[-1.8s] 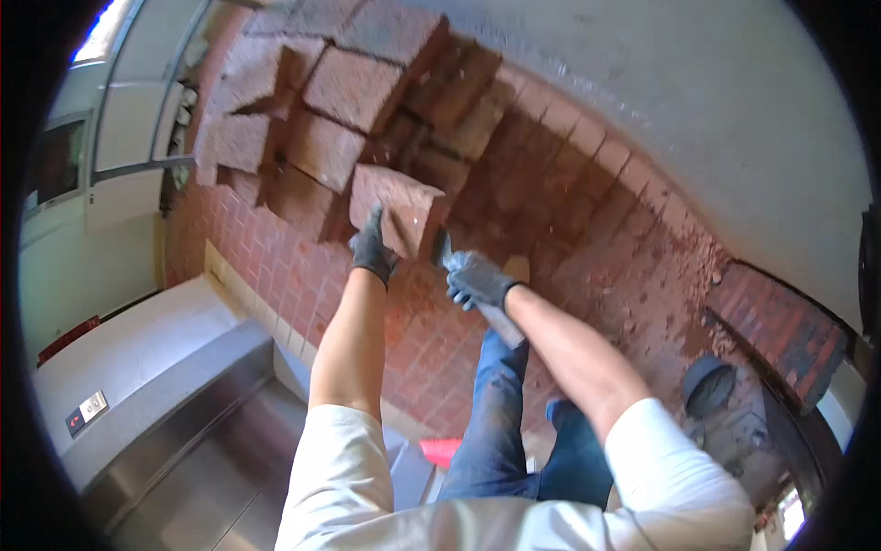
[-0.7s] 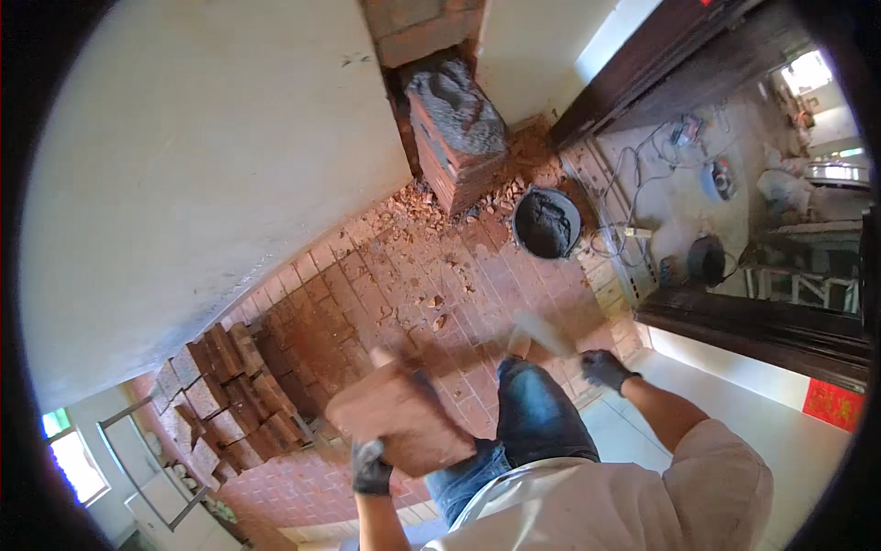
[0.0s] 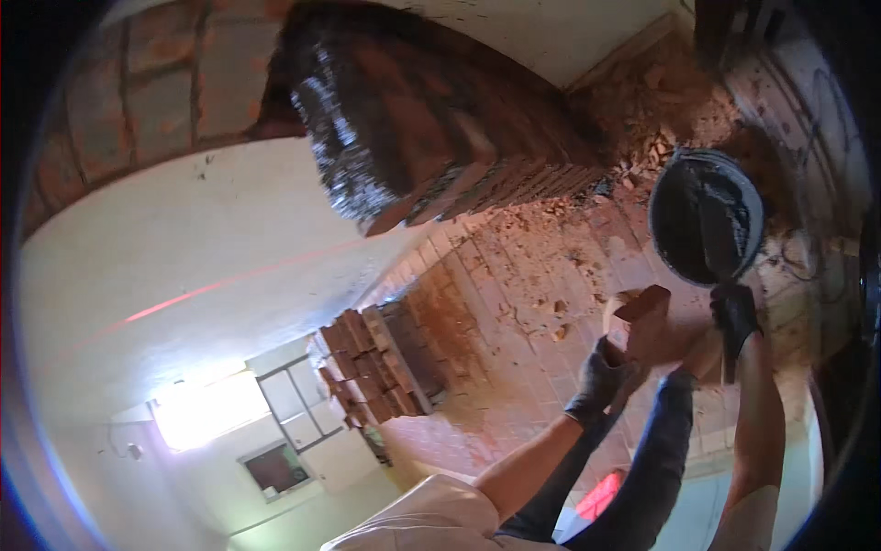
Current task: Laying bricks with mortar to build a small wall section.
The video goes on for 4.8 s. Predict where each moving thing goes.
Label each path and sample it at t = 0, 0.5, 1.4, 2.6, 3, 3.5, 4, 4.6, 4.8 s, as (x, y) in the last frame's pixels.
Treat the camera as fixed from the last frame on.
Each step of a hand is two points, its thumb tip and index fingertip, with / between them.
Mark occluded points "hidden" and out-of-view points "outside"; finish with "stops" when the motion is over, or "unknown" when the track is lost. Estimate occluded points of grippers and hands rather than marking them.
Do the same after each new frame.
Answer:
red clay brick: (639, 325) (631, 340) (641, 313) (502, 446) (422, 389) (422, 379) (607, 331) (605, 301) (613, 287)
long-bladed steel brick trowel: (723, 269) (737, 233) (733, 287) (418, 158) (307, 108) (692, 313) (693, 257) (682, 262) (688, 258)
left hand: (638, 361)/(617, 351) (624, 361)/(620, 332) (610, 315)/(605, 306) (472, 460)/(486, 430) (387, 402)/(404, 374) (385, 382)/(399, 360) (591, 354)/(590, 322) (587, 316)/(585, 291) (594, 301)/(592, 277)
right hand: (723, 281)/(717, 297) (752, 253)/(756, 259) (739, 312)/(738, 332) (477, 231)/(487, 242) (305, 123)/(326, 142) (704, 365)/(681, 384) (693, 265)/(691, 279) (680, 282)/(680, 293) (690, 279)/(686, 296)

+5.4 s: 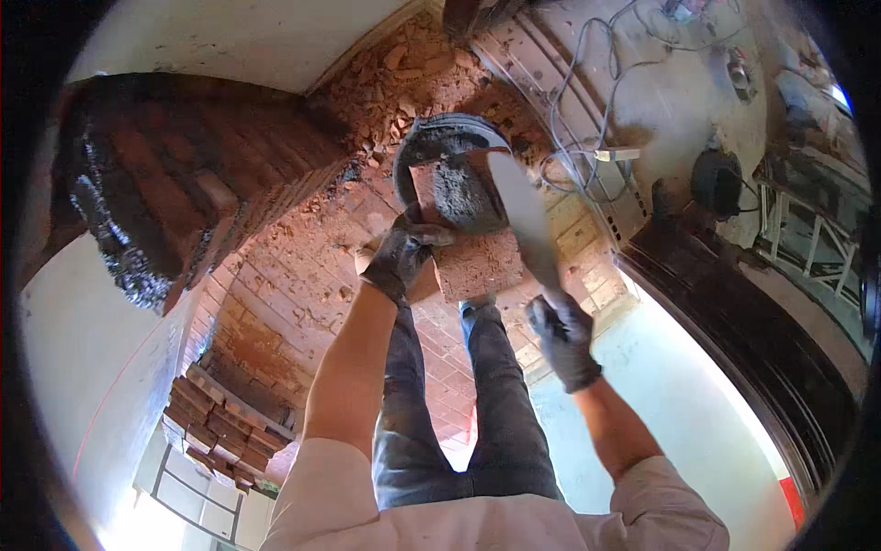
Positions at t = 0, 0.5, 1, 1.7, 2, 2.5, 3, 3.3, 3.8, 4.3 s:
red clay brick: (468, 229) (487, 310) (458, 375) (299, 438) (224, 467) hidden (55, 286) (62, 258) (79, 230) (69, 228)
long-bladed steel brick trowel: (540, 255) (611, 274) (601, 385) (513, 500) (524, 432) (178, 288) (144, 217) (148, 181) (136, 156) (140, 139)
left hand: (431, 232)/(436, 209) (442, 290)/(451, 255) (395, 349)/(405, 317) (284, 398)/(280, 349) (225, 455)/(209, 425) (57, 372)/(44, 336) (87, 252)/(96, 204) (88, 235)/(101, 198) (107, 218)/(120, 203) (92, 217)/(97, 194)
right hand: (538, 304)/(537, 285) (621, 307)/(605, 334) (633, 412)/(621, 429) (561, 527)/(564, 528) (528, 481)/(522, 477) (220, 368)/(235, 385) (137, 280)/(166, 299) (130, 240)/(150, 253) (119, 216)/(138, 234) (127, 207)/(139, 225)

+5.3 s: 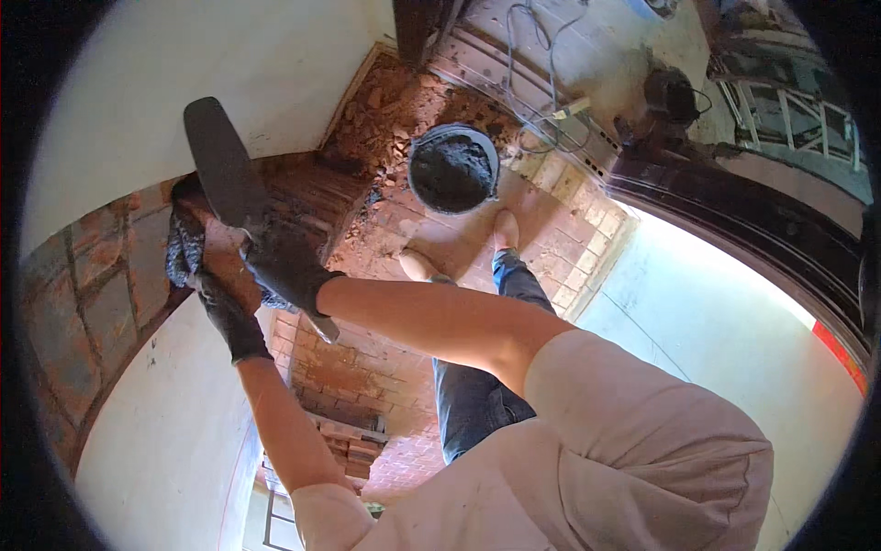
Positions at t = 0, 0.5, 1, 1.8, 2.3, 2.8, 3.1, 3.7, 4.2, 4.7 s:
red clay brick: (218, 253) (231, 250) (231, 278) (231, 278) (223, 254) (220, 261) (220, 256) (231, 250) (241, 226) (215, 289)
long-bladed steel brick trowel: (245, 209) (281, 204) (461, 210) (470, 74) (319, 67) (304, 69) (323, 95) (322, 75) (487, 227) (359, 309)
left hand: (205, 266)/(200, 252) (220, 274)/(217, 264) (365, 407)/(377, 410) (256, 314)/(252, 303) (232, 264)/(228, 253) (227, 271)/(226, 260) (227, 265)/(226, 256) (227, 262)/(227, 252) (231, 242)/(232, 232) (231, 275)/(223, 258)
right hand: (250, 254)/(254, 246) (272, 254)/(283, 256) (470, 232)/(476, 238) (436, 71)/(410, 58) (249, 95)/(244, 94) (245, 103)/(240, 102) (255, 125)/(251, 115) (240, 103)/(239, 98) (457, 259)/(454, 248) (336, 360)/(326, 347)

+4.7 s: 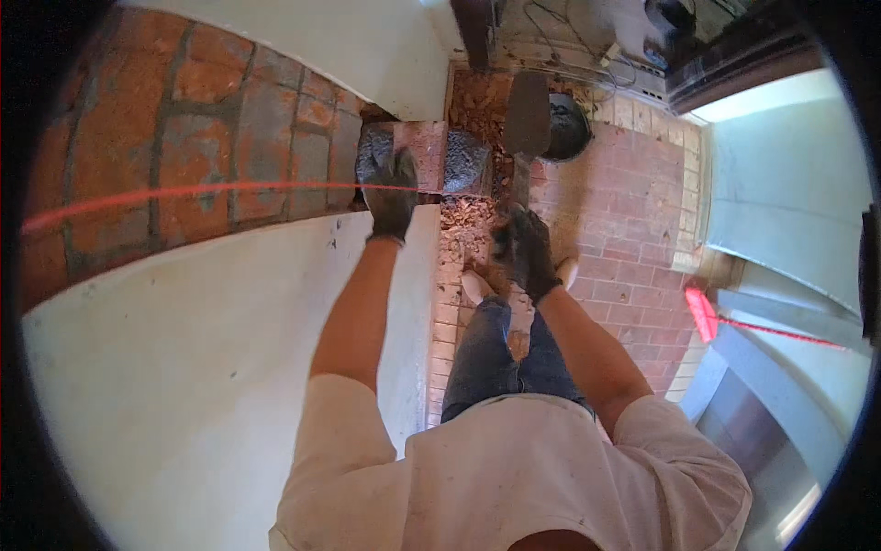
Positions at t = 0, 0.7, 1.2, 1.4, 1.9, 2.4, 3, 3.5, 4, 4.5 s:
long-bladed steel brick trowel: (524, 149) (506, 137) (471, 168) (507, 148) (464, 152) (531, 144) (478, 138) (590, 159) (431, 113) (389, 107)
left hand: (413, 163)/(406, 149) (430, 131)/(430, 116) (427, 129)/(428, 116) (426, 129)/(427, 116) (425, 129)/(426, 115) (434, 150)/(435, 125) (432, 150)/(434, 125) (427, 321)/(425, 315) (549, 404)/(553, 400) (638, 369)/(641, 364)
right hand: (517, 206)/(504, 208) (475, 190)/(464, 202) (463, 199)/(455, 206) (461, 197)/(453, 208) (440, 209)/(437, 217) (483, 188)/(468, 204) (471, 197)/(466, 208) (632, 197)/(632, 188) (456, 80)/(459, 70) (406, 68)/(385, 66)

